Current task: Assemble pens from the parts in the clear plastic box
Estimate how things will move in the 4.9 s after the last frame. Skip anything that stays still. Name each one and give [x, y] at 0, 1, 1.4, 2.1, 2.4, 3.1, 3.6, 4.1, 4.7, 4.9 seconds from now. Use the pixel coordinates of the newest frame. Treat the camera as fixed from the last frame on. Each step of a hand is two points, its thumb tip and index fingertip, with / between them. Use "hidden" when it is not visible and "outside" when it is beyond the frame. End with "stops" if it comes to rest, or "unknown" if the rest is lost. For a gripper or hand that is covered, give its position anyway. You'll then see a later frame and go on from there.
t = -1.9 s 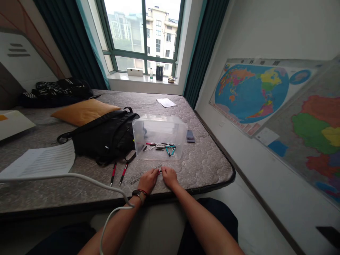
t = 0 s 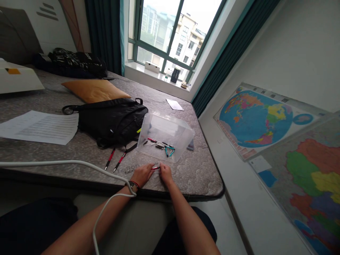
right hand: [161, 163]/[160, 171] [162, 162]/[160, 172] [162, 162]/[161, 171] [160, 162]/[161, 169] [174, 149]/[168, 156] [163, 160]/[162, 166] [155, 165]/[154, 168] [160, 161]/[157, 168] [157, 163]/[157, 169] [157, 163]/[158, 168]

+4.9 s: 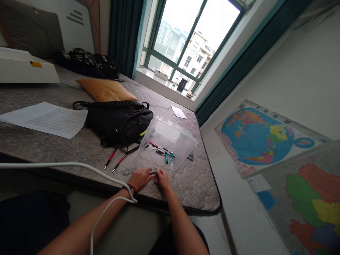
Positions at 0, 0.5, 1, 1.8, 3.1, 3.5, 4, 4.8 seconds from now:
right hand: [156, 169]/[156, 174] [155, 170]/[155, 174] [156, 168]/[155, 176] [167, 168]/[166, 168] [158, 169]/[157, 171] [157, 168]/[156, 174] [156, 171]/[157, 170] [156, 168]/[156, 173]

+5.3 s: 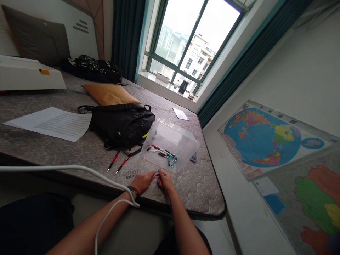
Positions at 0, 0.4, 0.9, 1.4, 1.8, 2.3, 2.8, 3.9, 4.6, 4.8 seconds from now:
right hand: [160, 169]/[158, 177] [158, 173]/[159, 175] [161, 172]/[162, 174] [162, 173]/[163, 174] [166, 171]/[167, 171] [161, 173]/[161, 171] [163, 172]/[164, 171] [165, 172]/[168, 177] [159, 173]/[159, 172] [159, 173]/[160, 175]

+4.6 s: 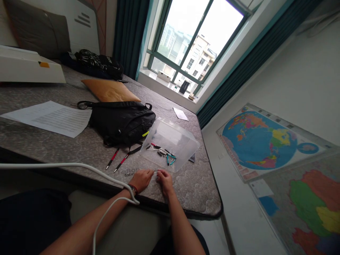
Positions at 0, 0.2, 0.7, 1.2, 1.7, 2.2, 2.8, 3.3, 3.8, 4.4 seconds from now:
red pen barrel: hidden hidden hidden hidden hidden hidden [155, 174] [156, 171] [166, 168] [154, 170]
left hand: [152, 175]/[152, 176] [153, 176]/[153, 177] [152, 174]/[152, 175] [152, 174]/[152, 175] [154, 176]/[152, 178] [155, 177]/[153, 175] [151, 180]/[155, 174] [149, 175]/[153, 168] [149, 175]/[153, 167] [151, 173]/[155, 166]
right hand: [158, 172]/[158, 171] [158, 172]/[159, 174] [163, 172]/[168, 170] [158, 172]/[158, 170] [164, 171]/[166, 174] [165, 172]/[169, 168] [150, 174]/[151, 175] [162, 169]/[162, 171] [167, 170]/[167, 170] [158, 171]/[157, 171]

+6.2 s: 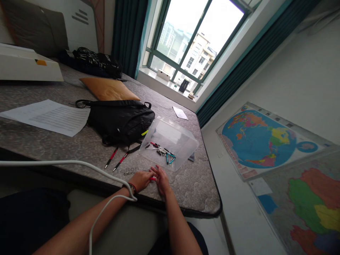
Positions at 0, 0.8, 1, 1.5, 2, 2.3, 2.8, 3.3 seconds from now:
red pen barrel: [154, 178] [151, 176] [152, 177] [152, 175] [153, 174] [151, 175] [149, 172] [149, 172]
right hand: [160, 169]/[157, 166] [153, 169]/[153, 175] [153, 169]/[152, 174] [157, 169]/[155, 175] [163, 168]/[158, 171] [153, 170]/[152, 174] [148, 176]/[149, 176] [162, 162]/[159, 166]

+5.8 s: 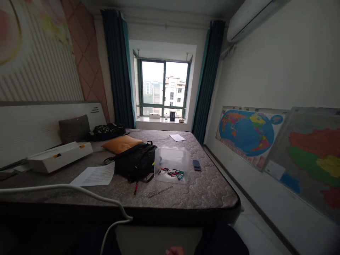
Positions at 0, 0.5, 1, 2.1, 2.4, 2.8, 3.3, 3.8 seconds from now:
red pen with black grip: hidden [146, 239] [158, 197] stops

